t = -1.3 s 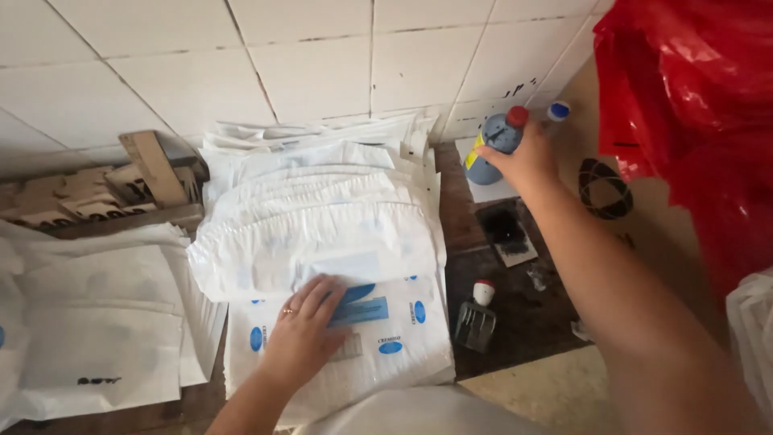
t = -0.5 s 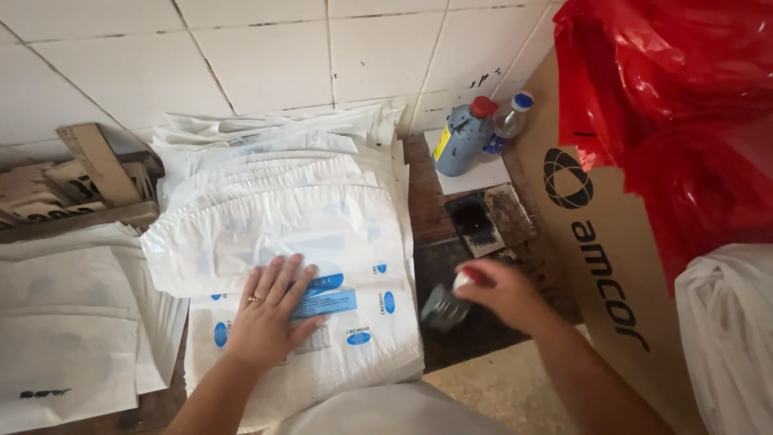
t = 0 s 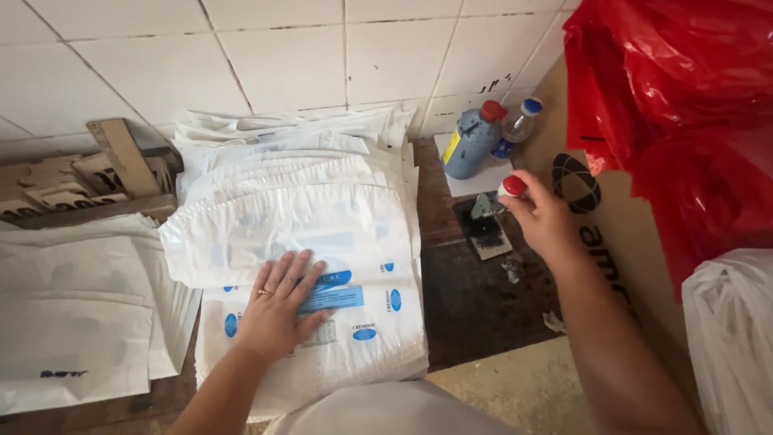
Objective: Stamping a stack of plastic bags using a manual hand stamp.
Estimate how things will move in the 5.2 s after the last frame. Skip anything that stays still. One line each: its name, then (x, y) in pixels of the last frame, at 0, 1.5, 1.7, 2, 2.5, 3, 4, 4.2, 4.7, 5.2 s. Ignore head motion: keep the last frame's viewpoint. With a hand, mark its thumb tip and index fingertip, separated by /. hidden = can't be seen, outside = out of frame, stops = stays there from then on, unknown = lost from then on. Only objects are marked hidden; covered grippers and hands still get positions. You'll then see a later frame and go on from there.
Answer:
hand stamp with red knob: (498, 198) (352, 311) (334, 316) (327, 314) (374, 299) (414, 344) (408, 316) (426, 330) (428, 338) (355, 319)
white plastic bag with blue print: (314, 308) (314, 308) (314, 308) (314, 308) (320, 311) (318, 308) (322, 305) (324, 300) stops
left hand: (328, 313)/(320, 264) (305, 380)/(309, 334) (301, 386)/(305, 339) (303, 386)/(307, 340) (305, 386)/(315, 352) (299, 356)/(288, 353) (308, 354)/(314, 347) (306, 345)/(310, 342) (312, 336)/(314, 331) (294, 379)/(321, 359)
right hand: (504, 201)/(511, 178) (360, 321)/(373, 287) (345, 325)/(356, 294) (336, 322)/(346, 291) (390, 311)/(416, 274) (434, 354)/(449, 326) (425, 327)/(447, 294) (448, 340)/(462, 312) (448, 350)/(463, 315) (353, 331)/(370, 301)

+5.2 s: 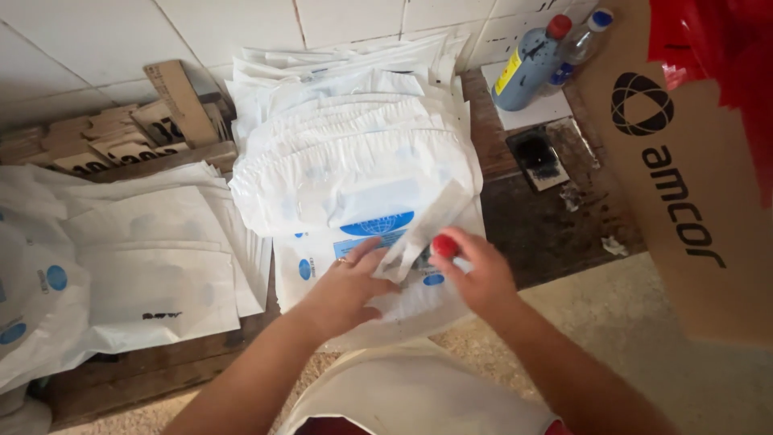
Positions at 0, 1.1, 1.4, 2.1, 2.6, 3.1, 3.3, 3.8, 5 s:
hand stamp with red knob: (435, 251) (484, 230) (472, 283) (428, 228) (476, 197) (435, 237) (418, 232) (499, 209) (571, 126)
white plastic bag with blue print: (386, 236) (385, 234) (380, 219) (375, 186) (369, 191) hidden hidden hidden hidden
white plastic bag with blue print: (399, 302) (394, 280) (399, 248) (391, 197) hidden hidden hidden hidden hidden
white plastic bag with blue print: hidden hidden (376, 280) (376, 280) (389, 260) (376, 191) (367, 183) hidden hidden
white plastic bag with blue print: hidden hidden hidden hidden hidden (383, 269) (379, 233) (385, 229) (386, 231)
left hand: (377, 312)/(400, 292) (383, 295)/(385, 289) (374, 263)/(378, 261) (363, 210)/(364, 208) (376, 270)/(379, 254) (371, 207)/(364, 202) (411, 275)/(408, 261) (380, 271)/(383, 265) (374, 278)/(371, 279)
right hand: (431, 263)/(444, 235) (503, 242)/(522, 210) (481, 289)/(497, 256) (421, 239)/(435, 211) (496, 193)/(510, 165) (434, 249)/(449, 217) (413, 242)/(426, 213) (519, 206)/(532, 175) (580, 128)/(596, 97)

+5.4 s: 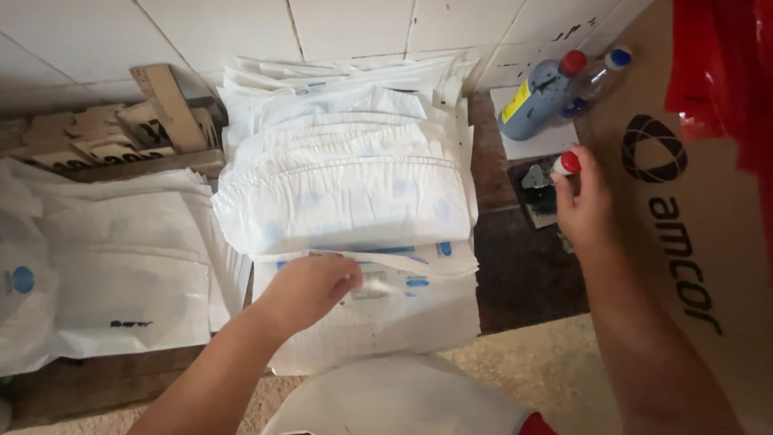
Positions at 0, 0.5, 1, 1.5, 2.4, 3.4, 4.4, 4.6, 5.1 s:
hand stamp with red knob: (551, 172) (498, 234) (407, 271) (498, 265) (456, 260) (410, 280) (414, 271) (471, 255) (410, 295)
white plastic bag with blue print: (374, 256) (362, 210) (359, 218) (359, 218) hidden hidden hidden hidden hidden
white plastic bag with blue print: hidden (371, 297) (371, 297) (368, 296) (365, 273) (362, 235) hidden hidden hidden
white plastic bag with blue print: hidden hidden hidden hidden hidden (356, 297) (353, 256) (357, 250) (360, 236)
left hand: (350, 283)/(352, 282) (362, 263)/(361, 200) (343, 312)/(362, 289) (354, 295)/(359, 289) (352, 309)/(372, 306) (386, 325)/(396, 317) (361, 335)/(383, 317) (352, 318)/(359, 304) (331, 230)/(318, 213)
right hand: (552, 175)/(571, 148) (509, 237)/(534, 203) (405, 281)/(413, 252) (506, 281)/(547, 244) (466, 268)/(491, 235) (403, 292)/(414, 266) (416, 281)/(425, 247) (483, 264)/(508, 230) (408, 311)/(416, 284)

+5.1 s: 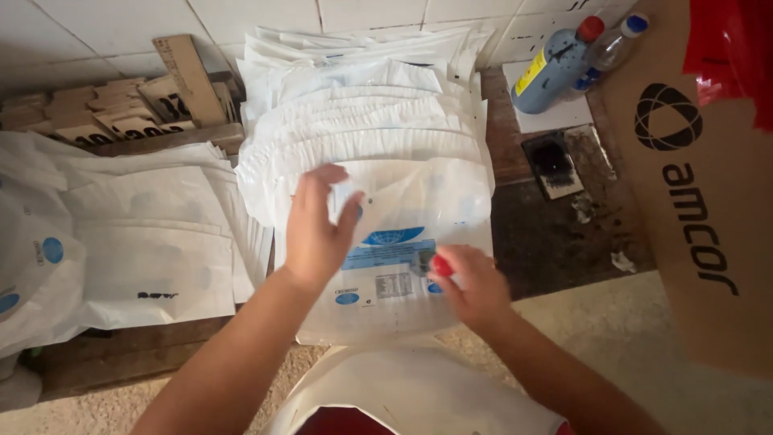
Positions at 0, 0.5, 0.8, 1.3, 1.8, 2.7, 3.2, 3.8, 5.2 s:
hand stamp with red knob: (431, 263) (503, 223) (506, 273) (432, 256) (587, 144) (542, 200) (430, 282) (502, 299) (578, 323)
white plastic bag with blue print: (386, 278) (386, 267) (392, 235) (383, 207) hidden hidden hidden hidden hidden
white plastic bag with blue print: hidden hidden (387, 281) (387, 281) (399, 270) (395, 190) (385, 181) hidden hidden
white plastic bag with blue print: hidden hidden hidden hidden hidden (388, 269) (388, 269) (381, 250) hidden
white plastic bag with blue print: hidden hidden hidden hidden hidden hidden hidden (386, 298) (385, 275)
left hand: (357, 195)/(345, 178) (361, 300)/(364, 291) (360, 248)/(361, 251) (360, 334)/(388, 306) (364, 295)/(363, 291) (335, 200)/(338, 210) (352, 331)/(369, 300) (332, 260)/(336, 265) (319, 314)/(327, 315)
right hand: (429, 278)/(437, 252) (520, 229)/(540, 194) (521, 287)/(538, 244) (432, 264)/(432, 244) (597, 151)/(617, 120) (560, 200)/(585, 167) (427, 292)/(434, 269) (521, 305)/(541, 270) (602, 337)/(626, 317)

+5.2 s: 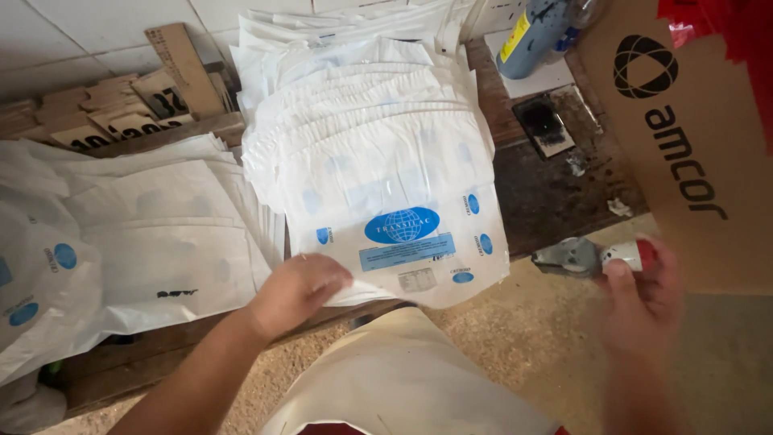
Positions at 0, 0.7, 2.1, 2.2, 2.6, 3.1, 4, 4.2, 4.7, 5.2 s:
hand stamp with red knob: (592, 256) (439, 242) (561, 88) (561, 90) (500, 188) (457, 204) (441, 214) (448, 196) (540, 201) (438, 195)
white plastic bag with blue print: (401, 242) (384, 173) hidden hidden hidden hidden hidden hidden hidden hidden
white plastic bag with blue print: hidden (396, 247) (430, 172) (420, 162) (403, 142) (396, 148) hidden hidden hidden hidden
white plastic bag with blue print: hidden hidden (406, 241) (406, 241) (406, 241) (406, 241) (402, 182) (400, 190) (406, 184) (404, 153)
left hand: (344, 284)/(351, 285) (356, 185)/(348, 163) (379, 182)/(373, 188) (377, 170)/(373, 178) (378, 152)/(367, 140) (390, 275)/(398, 250) (400, 210)/(399, 190) (394, 259)/(414, 246) (395, 219)/(394, 210) (416, 184)/(414, 188)
right hand: (617, 264)/(636, 243) (430, 250)/(444, 225) (570, 89)/(580, 62) (568, 92)/(581, 63) (512, 197)/(522, 158) (459, 216)/(465, 183) (435, 226)/(444, 196) (451, 201)/(458, 168) (562, 202)/(580, 167) (434, 206)/(441, 174)

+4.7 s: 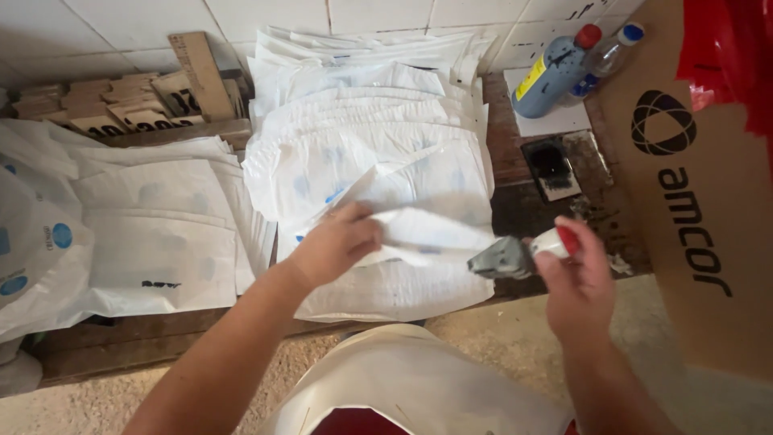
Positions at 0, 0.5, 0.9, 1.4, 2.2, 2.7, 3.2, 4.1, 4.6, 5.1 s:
hand stamp with red knob: (523, 253) (424, 230) (487, 210) (503, 250) (484, 221) (455, 255) (441, 211) (467, 228) (435, 195) (436, 203)
white plastic bag with blue print: (399, 211) (397, 183) hidden hidden hidden hidden hidden hidden hidden hidden
white plastic bag with blue print: hidden (385, 274) (391, 253) (396, 239) (387, 219) (390, 209) (385, 206) (393, 150) (368, 132) (382, 151)
left hand: (379, 247)/(380, 238) (398, 218)/(399, 221) (373, 282)/(392, 248) (369, 248)/(374, 245) (366, 283)/(373, 259) (369, 220)/(370, 220) (375, 286)/(386, 257) (383, 180)/(375, 151) (396, 188)/(391, 147) (431, 220)/(421, 205)
right hand: (545, 258)/(569, 225) (419, 240)/(430, 210) (503, 210)/(519, 179) (521, 264)/(540, 227) (503, 224)/(521, 185) (458, 271)/(474, 236) (448, 213)/(464, 181) (486, 216)/(490, 192) (456, 177)/(453, 169) (445, 221)/(448, 215)

